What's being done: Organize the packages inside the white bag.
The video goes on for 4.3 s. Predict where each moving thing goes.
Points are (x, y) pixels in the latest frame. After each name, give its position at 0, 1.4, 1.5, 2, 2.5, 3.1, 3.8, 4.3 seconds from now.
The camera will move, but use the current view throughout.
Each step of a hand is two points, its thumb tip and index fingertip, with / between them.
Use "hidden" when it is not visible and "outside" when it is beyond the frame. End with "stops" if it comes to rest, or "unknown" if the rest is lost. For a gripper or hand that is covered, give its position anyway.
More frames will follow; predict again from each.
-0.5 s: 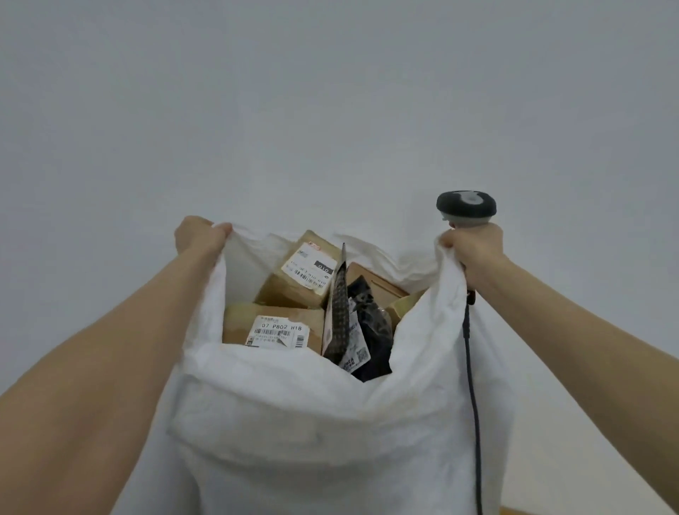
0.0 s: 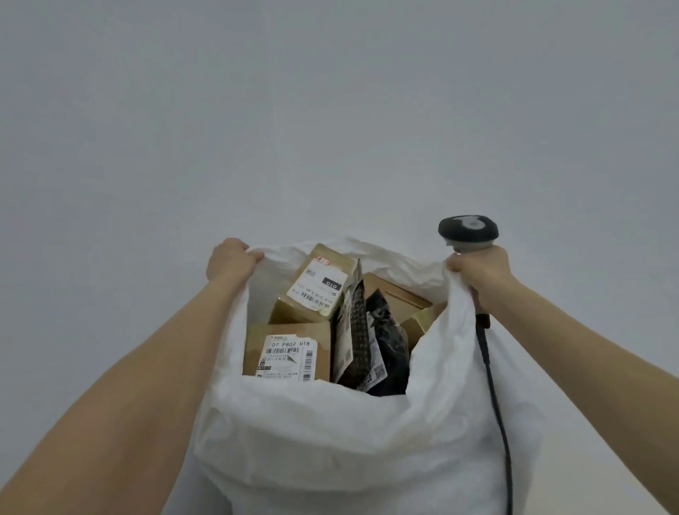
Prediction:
large white bag of packages: (355, 419) (475, 508) (475, 508) outside outside (318, 426) stops
gray and black barcode scanner: (472, 253) outside outside outside outside outside outside outside
left hand: (258, 252)/(251, 261) (537, 361)/(493, 346) (516, 300)/(502, 298) (534, 330)/(510, 327) (538, 294)/(527, 277) (674, 501)/(666, 456) outside outside
right hand: (452, 267)/(456, 259) (658, 361)/(657, 359) outside outside outside outside outside outside

